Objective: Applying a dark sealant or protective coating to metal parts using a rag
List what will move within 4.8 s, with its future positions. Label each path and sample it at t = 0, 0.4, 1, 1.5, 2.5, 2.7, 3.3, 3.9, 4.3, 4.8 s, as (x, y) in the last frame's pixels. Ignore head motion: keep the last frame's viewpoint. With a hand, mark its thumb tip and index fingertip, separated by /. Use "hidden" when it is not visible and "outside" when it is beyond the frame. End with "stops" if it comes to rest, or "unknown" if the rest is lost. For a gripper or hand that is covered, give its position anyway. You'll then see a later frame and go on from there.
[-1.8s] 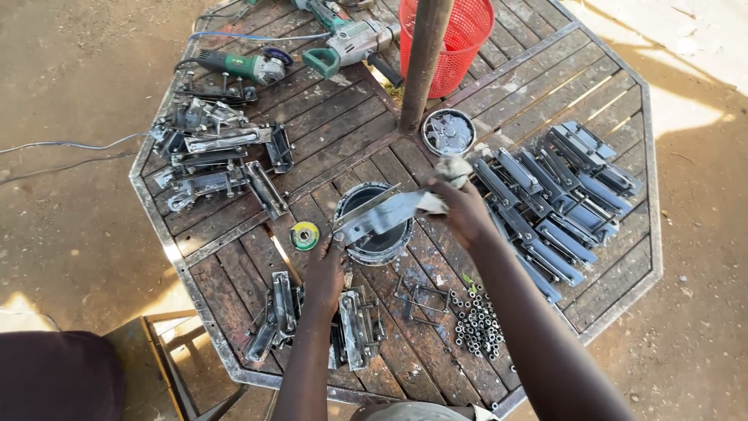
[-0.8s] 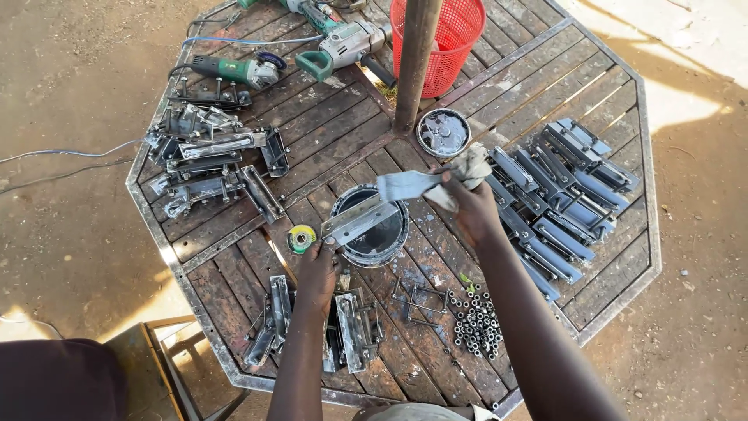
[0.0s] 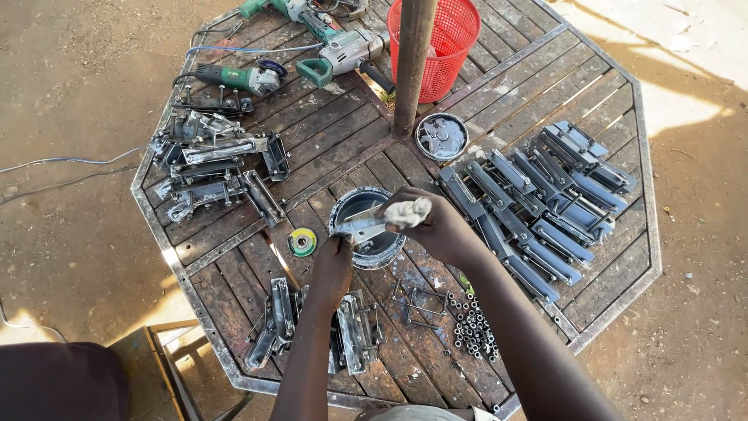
grey metal angle bracket: (365, 226) (368, 212) (365, 209) (367, 199) (370, 205) (375, 202) (377, 204) (377, 202) (371, 209) (380, 201)
paintbrush with rag-wrapped handle: (392, 219) (412, 203) (404, 187) (453, 181) (437, 173) (465, 157) (474, 159) (484, 159) (419, 189) (442, 176)
left hand: (344, 236)/(345, 234) (345, 229)/(358, 232) (344, 224)/(357, 230) (345, 227)/(354, 233) (351, 225)/(358, 235) (349, 230)/(351, 239) (347, 232)/(351, 240) (346, 229)/(348, 239) (363, 221)/(367, 232) (360, 219)/(363, 229)
right hand: (381, 229)/(378, 218) (405, 212)/(407, 197) (404, 193)/(406, 180) (441, 176)/(446, 171) (425, 172)/(432, 169) (457, 152)/(461, 149) (462, 159)/(465, 154) (476, 155)/(482, 147) (409, 198)/(411, 181) (434, 176)/(441, 165)

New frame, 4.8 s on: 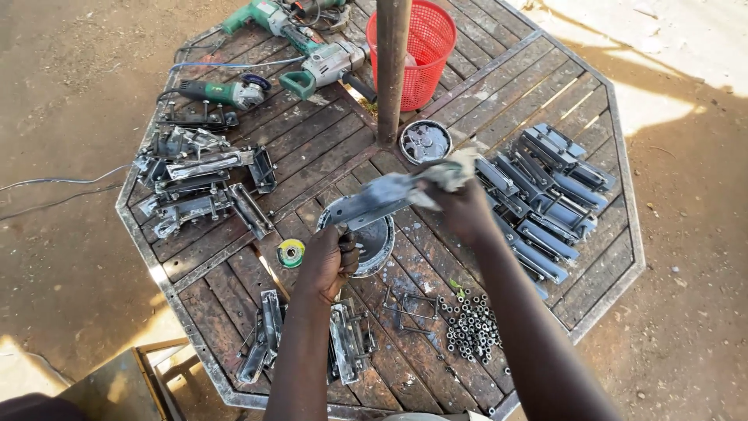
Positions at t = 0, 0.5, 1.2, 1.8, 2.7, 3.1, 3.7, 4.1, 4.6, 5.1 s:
grey metal angle bracket: (365, 209) (372, 204) (377, 205) (375, 204) (369, 201) (391, 217) (404, 235) (391, 233) (406, 258) (441, 293)
paintbrush with rag-wrapped handle: (423, 182) (454, 168) (486, 170) (494, 180) (489, 213) (457, 204) (508, 201) (474, 207) (495, 224) (470, 242)
left hand: (346, 228)/(349, 237) (339, 226)/(351, 235) (340, 228)/(347, 219) (341, 226)/(354, 233) (340, 229)/(349, 235) (363, 233)/(352, 227) (360, 254)/(363, 240) (352, 256)/(357, 243) (368, 273)/(374, 259) (403, 298)/(405, 290)
right hand: (415, 182)/(422, 172) (450, 169)/(455, 158) (487, 165)/(488, 159) (494, 175)/(498, 166) (476, 213)/(478, 204) (449, 200)/(446, 196) (517, 188)/(526, 190) (478, 200)/(477, 193) (502, 213)/(499, 211) (473, 227)/(477, 229)

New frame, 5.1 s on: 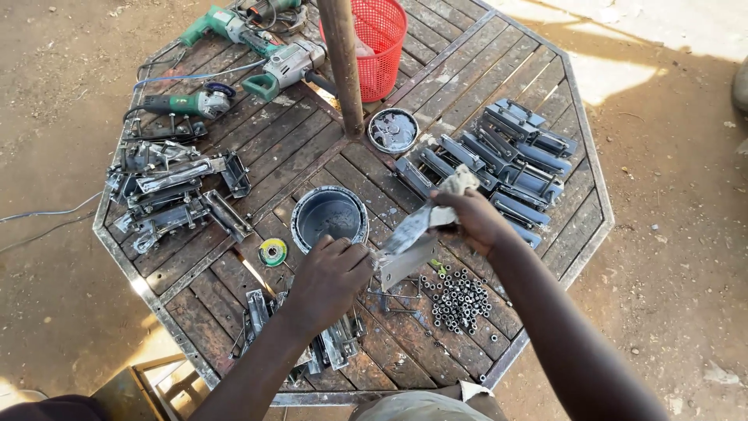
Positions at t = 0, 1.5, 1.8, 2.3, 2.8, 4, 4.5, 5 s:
grey metal angle bracket: (406, 263) (352, 246) (340, 292) (318, 300) (321, 266) (335, 295) (370, 265) (367, 255)
paintbrush with rag-wrapped handle: (431, 213) (484, 265) (431, 242) (359, 205) (364, 216) stops
metal clamp plate with two long bolts: (401, 292) (401, 292) (401, 292) (401, 292) (401, 292) (398, 294) (429, 251) (419, 252)
left hand: (370, 273)/(372, 265) (317, 280)/(320, 265) (323, 327)/(333, 323) (318, 341)/(329, 343) (317, 310)/(326, 319) (343, 340)/(353, 342) (395, 302)/(394, 311) (393, 295)/(391, 302)
right hand: (431, 198)/(438, 201) (491, 257)/(488, 264) (449, 229)/(441, 229) (366, 212)/(369, 204) (399, 211)/(399, 219) (407, 292)/(402, 285) (446, 247)/(433, 251) (436, 242)/(423, 247)

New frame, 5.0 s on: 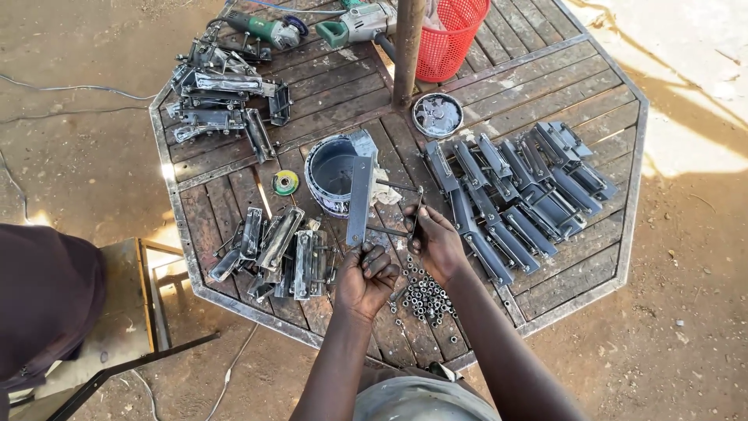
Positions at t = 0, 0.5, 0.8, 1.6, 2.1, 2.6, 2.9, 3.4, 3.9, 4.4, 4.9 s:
grey metal angle bracket: (359, 201) (368, 199) (388, 202) (398, 253) (384, 238) (377, 239) (375, 240) (379, 244) (369, 239) (340, 233) (357, 226)
metal clamp plate with two long bolts: (406, 214) (412, 212) (404, 208) (397, 244) (388, 237) (373, 251) (376, 253) (371, 231) (358, 228) (342, 218) (363, 210)
left hand: (369, 247)/(364, 251) (376, 245)/(371, 249) (388, 246)/(385, 251) (388, 268)/(394, 272) (360, 232)/(362, 245) (380, 243)/(395, 264) (383, 243)/(384, 255) (388, 257)/(362, 263) (382, 240)/(343, 255) (366, 242)/(319, 238) (374, 256)/(343, 215)
right hand: (425, 210)/(410, 210) (429, 206)/(415, 209) (417, 211)/(418, 202) (405, 238)/(397, 232) (398, 241)/(405, 239) (389, 254)/(387, 260) (387, 259)/(387, 261) (396, 236)/(396, 230) (385, 226)/(394, 223) (375, 235)/(375, 225) (373, 201)/(370, 197)

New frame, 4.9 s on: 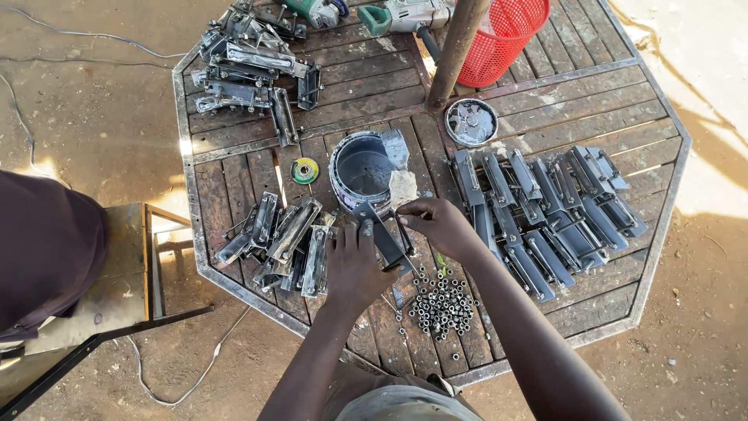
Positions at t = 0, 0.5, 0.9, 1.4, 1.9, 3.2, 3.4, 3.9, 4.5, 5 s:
grey metal angle bracket: (381, 237) (366, 230) (367, 227) (378, 233) (379, 223) (402, 222) (395, 231) (402, 219) (353, 225) (322, 223)
metal clamp plate with two long bolts: (396, 228) (382, 219) (383, 218) (382, 217) (387, 210) (405, 212) (398, 221) (402, 206) (353, 220) (322, 218)
left hand: (393, 270)/(368, 224) (404, 243)/(346, 226) (400, 233)/(343, 231) (386, 229)/(355, 237) (349, 214)/(348, 221) (407, 245)/(398, 255) (409, 252)/(401, 266) (421, 246)/(363, 227) (377, 233)/(321, 239) (340, 227)/(293, 238)
right hand: (404, 216)/(400, 210) (410, 239)/(411, 235) (414, 236)/(420, 229) (410, 233)/(421, 241) (420, 229)/(427, 239) (433, 226)/(437, 232) (432, 218)/(437, 223) (435, 221)/(440, 224) (424, 193)/(427, 191) (413, 176)/(420, 172)

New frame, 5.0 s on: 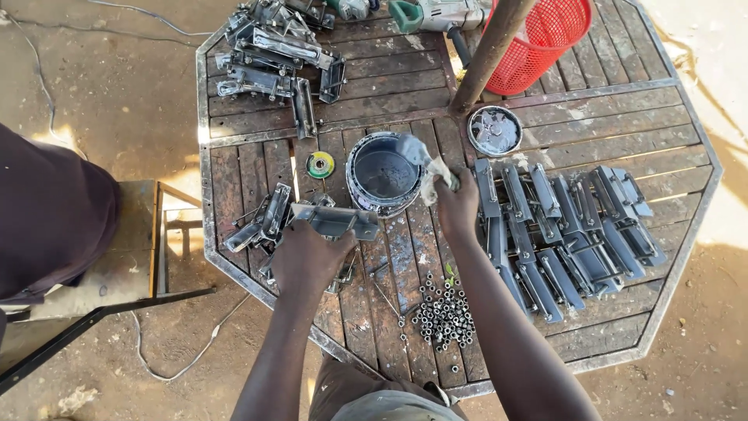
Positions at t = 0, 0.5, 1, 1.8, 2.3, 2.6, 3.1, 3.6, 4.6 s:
grey metal angle bracket: (335, 221) (315, 225) (320, 222) (356, 222) (365, 225) (369, 223) (373, 220) (350, 232) (354, 249)
paintbrush with rag-wrapped handle: (430, 167) (385, 158) (408, 150) (447, 215) (455, 223) (464, 227) (450, 236) (491, 235) (448, 213)
metal clamp plate with two long bolts: (335, 216) (314, 221) (320, 217) hidden hidden hidden hidden (327, 231) (332, 251)
left hand: (354, 227)/(304, 233) (335, 229)/(288, 243) (337, 225)/(291, 243) (377, 218)/(330, 239) (387, 226)/(338, 232) (390, 222)/(337, 233) (392, 219)/(341, 234) (327, 210)/(341, 235) (326, 222)/(344, 256)
right hand: (433, 182)/(440, 178) (388, 159)/(397, 149) (417, 152)/(426, 138) (454, 217)/(459, 196) (462, 222)/(469, 210) (465, 225)/(477, 219) (451, 229)/(459, 222) (488, 213)/(494, 208) (447, 168)/(450, 169)

